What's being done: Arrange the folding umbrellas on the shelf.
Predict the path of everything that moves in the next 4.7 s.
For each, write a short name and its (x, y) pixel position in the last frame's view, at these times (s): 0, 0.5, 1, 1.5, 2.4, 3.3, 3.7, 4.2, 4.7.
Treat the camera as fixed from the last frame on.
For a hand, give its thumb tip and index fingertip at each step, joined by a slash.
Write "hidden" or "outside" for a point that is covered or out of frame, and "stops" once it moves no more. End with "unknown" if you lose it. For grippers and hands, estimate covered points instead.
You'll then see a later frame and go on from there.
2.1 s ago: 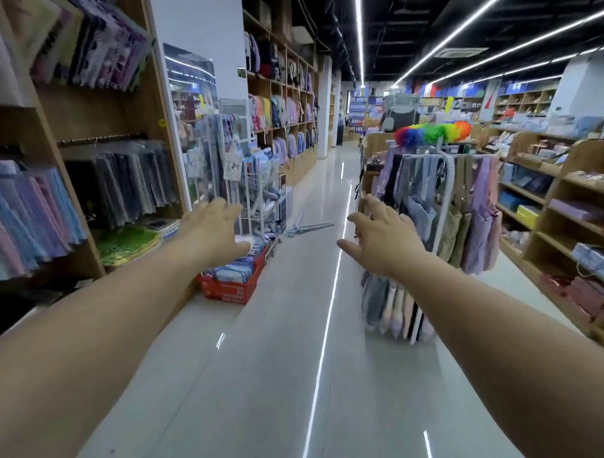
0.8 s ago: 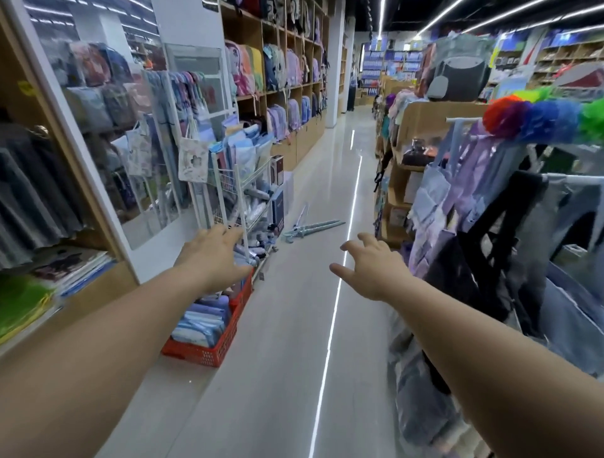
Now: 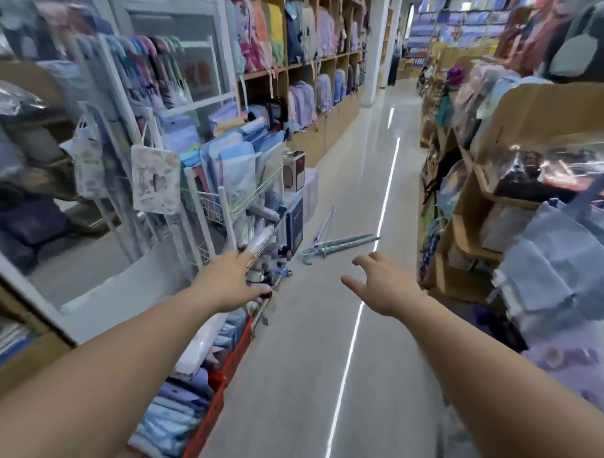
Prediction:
white folding umbrella with black trim: hidden (259, 241) (259, 241) (259, 241) (255, 245) (254, 238) (247, 231) (227, 239) (228, 239)
left hand: (271, 290)/(255, 254) (287, 239)/(272, 234) (275, 209)/(262, 210) (273, 218)/(257, 224) (257, 247)/(249, 246) (256, 246)/(247, 237) (248, 245)/(240, 237) (234, 249)/(226, 247) (235, 248)/(228, 244)
right hand: (341, 275)/(354, 259) (324, 219)/(327, 215) (297, 197)/(297, 195) (280, 205)/(277, 207) (262, 244)/(253, 242) (261, 237)/(251, 233) (253, 222)/(250, 216) (241, 226)/(241, 225) (234, 234)/(234, 227)

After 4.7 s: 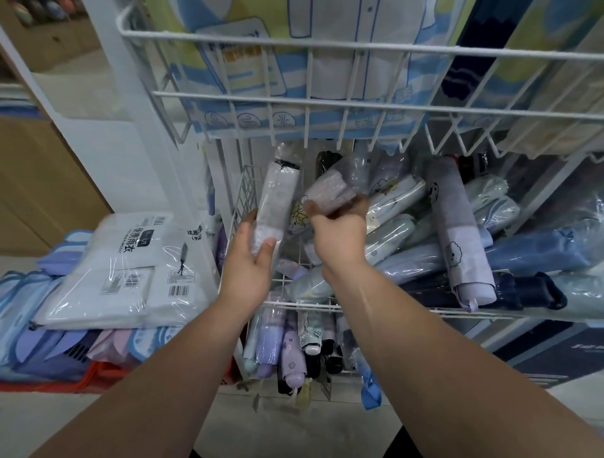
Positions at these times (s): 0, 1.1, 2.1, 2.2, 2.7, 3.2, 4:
white folding umbrella with black trim: (277, 203) (307, 209) (271, 225) (269, 222) (257, 223) (261, 217) (261, 217)
pink folding umbrella with yellow cartoon print: (324, 195) (359, 226) (355, 224) (344, 220) (286, 242) (283, 240) (287, 232)
white folding umbrella with yellowish tag: (385, 206) (385, 206) (385, 206) (385, 206) (385, 206) (385, 206) (376, 225)
left hand: (270, 238)/(263, 214) (292, 238)/(285, 214) (262, 266)/(283, 245) (269, 270)/(276, 247) (246, 279)/(255, 250) (299, 274)/(283, 240) (292, 277)/(290, 241)
right hand: (306, 208)/(336, 197) (334, 233)/(378, 198) (337, 235)/(387, 197) (328, 229)/(369, 191) (269, 230)/(284, 211) (293, 245)/(297, 238) (325, 252)/(324, 221)

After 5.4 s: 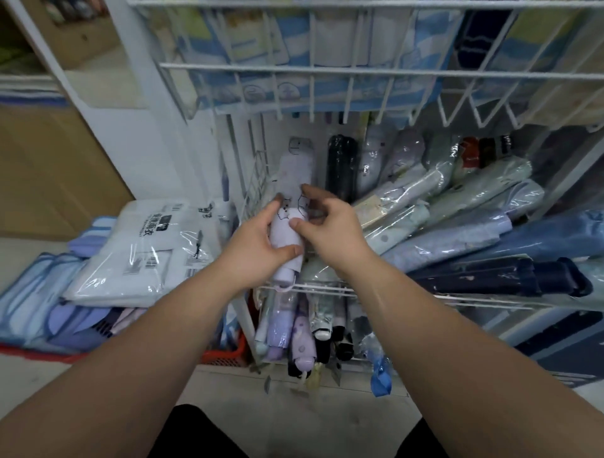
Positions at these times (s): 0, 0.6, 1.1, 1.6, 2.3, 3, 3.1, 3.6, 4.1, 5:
lavender folding umbrella with bear face: (293, 210) (263, 204) (270, 197) stops
white folding umbrella with yellowish tag: (389, 196) (389, 196) (379, 202) (394, 195) (330, 210) (287, 218) (287, 218) (290, 217) (297, 207) (297, 207)
pale green folding umbrella with gray flowers: (382, 236) (382, 236) (382, 236) (382, 236) (382, 236) (382, 236) (382, 236) (345, 245) (391, 231) (317, 201)
left hand: (304, 249)/(279, 195) (264, 243)/(269, 240) (346, 225)/(349, 200) (367, 228)/(378, 185) (327, 215)/(320, 181) (289, 239)/(288, 217) (290, 248)/(286, 218) (287, 248)/(286, 213) (360, 262)/(373, 221) (313, 203)/(301, 158)
right hand: (293, 224)/(301, 188) (283, 227)/(280, 206) (366, 228)/(396, 196) (375, 223)/(396, 193) (331, 205)/(344, 166) (286, 223)/(296, 188) (284, 224)/(294, 189) (344, 227)/(354, 209) (383, 244)/(404, 210) (318, 201)/(323, 167)

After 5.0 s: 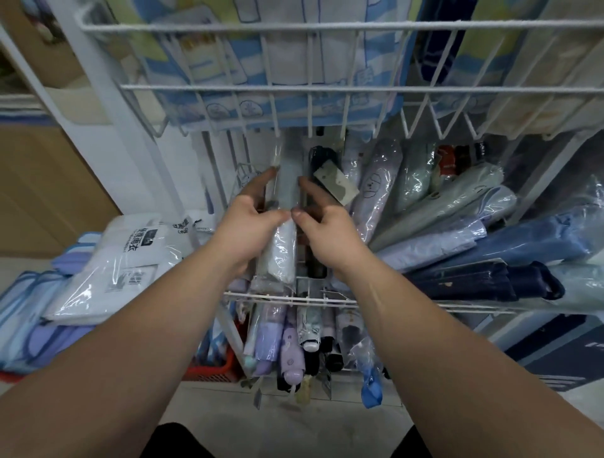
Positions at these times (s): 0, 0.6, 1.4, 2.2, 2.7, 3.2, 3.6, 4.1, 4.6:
pale green folding umbrella with gray flowers: (284, 215) (261, 211) (259, 215) (315, 235) (299, 232) (294, 233) (303, 233) stops
black folding umbrella: (321, 184) (320, 210) (313, 240) (319, 228) (323, 219) stops
navy folding umbrella with star print: (477, 282) (477, 282) (477, 282) (477, 282) (477, 282) (477, 282) (477, 282) (455, 280) (447, 269)
left hand: (290, 215)/(277, 170) (263, 231)/(262, 202) (260, 246)/(260, 203) (293, 254)/(288, 227) (276, 270)/(276, 227) (275, 269)/(274, 225) (329, 262)/(319, 219) (412, 278)/(431, 239) (396, 263)/(430, 226)
right hand: (296, 212)/(300, 178) (316, 224)/(327, 198) (307, 253)/(315, 224) (322, 229)/(329, 209) (298, 232)/(307, 207) (293, 236)/(302, 209) (346, 236)/(356, 211) (494, 291)/(528, 272) (452, 280)/(494, 254)

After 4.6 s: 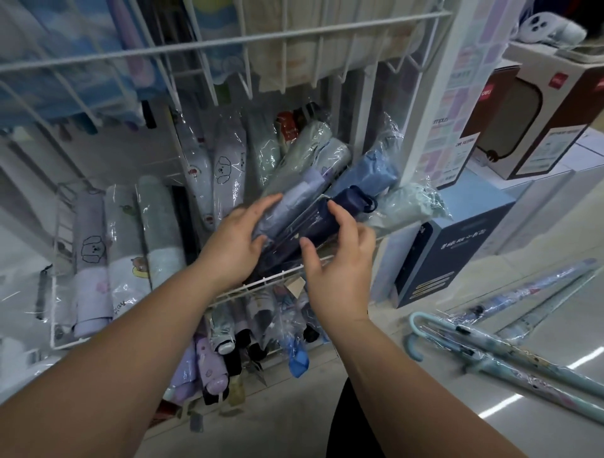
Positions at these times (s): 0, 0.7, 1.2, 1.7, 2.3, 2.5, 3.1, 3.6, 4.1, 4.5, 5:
light periwinkle folding umbrella: (288, 208) (201, 217) (107, 253) (89, 247) (76, 239) (80, 233) stops
navy folding umbrella with star print: (316, 227) (267, 210) (245, 206) (224, 196) (124, 240) (129, 224) stops
lilac folding umbrella with outline cartoons: (228, 175) (228, 175) (228, 175) (228, 175) (228, 175) (228, 175) (229, 172) (231, 199) (233, 221) stops
pale blue-white folding umbrella with small cartoon: (196, 172) (196, 172) (196, 172) (196, 172) (196, 172) (196, 172) (196, 172) (196, 172) (196, 172) (198, 159) (204, 161)
left hand: (265, 238)/(279, 192) (190, 211)/(166, 166) (104, 241)/(82, 195) (100, 272)/(87, 233) (101, 272)/(85, 240) (110, 263)/(89, 235) (246, 219)/(231, 183) (232, 224)/(215, 173) (231, 232)/(227, 194) (214, 187)/(203, 152) (216, 193)/(212, 155)
right hand: (305, 237)/(330, 202) (253, 227)/(277, 165) (234, 241)/(254, 176) (225, 228)/(217, 168) (112, 248)/(122, 210) (150, 226)/(159, 204) (267, 224)/(273, 181) (262, 220)/(270, 182) (256, 220)/(263, 202) (229, 220)/(231, 181) (218, 232)/(223, 180)

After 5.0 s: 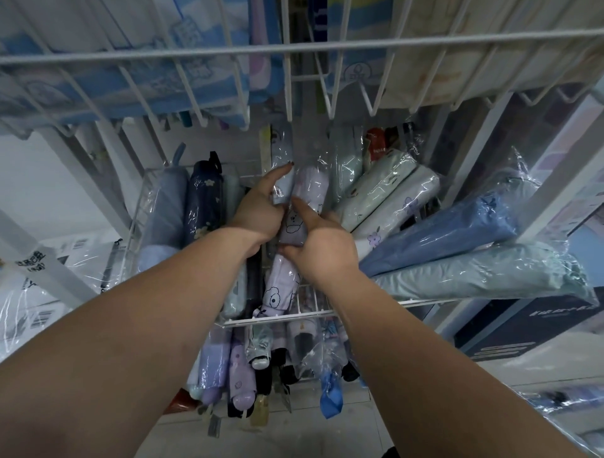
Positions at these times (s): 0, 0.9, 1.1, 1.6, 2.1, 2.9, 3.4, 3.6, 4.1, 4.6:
lilac folding umbrella with outline cartoons: (294, 236) (324, 232) (324, 233) (327, 227) (319, 229) (243, 241) (238, 242) (242, 242) (254, 242) (248, 243)
pale blue-white folding umbrella with small cartoon: (281, 170) (276, 257) (270, 254) (276, 247) (271, 248) hidden hidden hidden hidden hidden
left hand: (285, 205)/(290, 165) (292, 263)/(291, 224) (284, 264)/(282, 225) (282, 291)/(279, 215) (249, 263)/(237, 200) (221, 269)/(200, 217) (226, 269)/(202, 216) (227, 269)/(203, 217) (227, 271)/(203, 218) (219, 284)/(203, 221)
right hand: (279, 246)/(296, 193) (317, 233)/(323, 177) (314, 242)/(326, 182) (320, 244)/(333, 191) (319, 240)/(329, 187) (258, 244)/(256, 201) (256, 277)/(257, 219) (238, 247)/(255, 193) (254, 253)/(258, 202) (245, 244)/(253, 211)

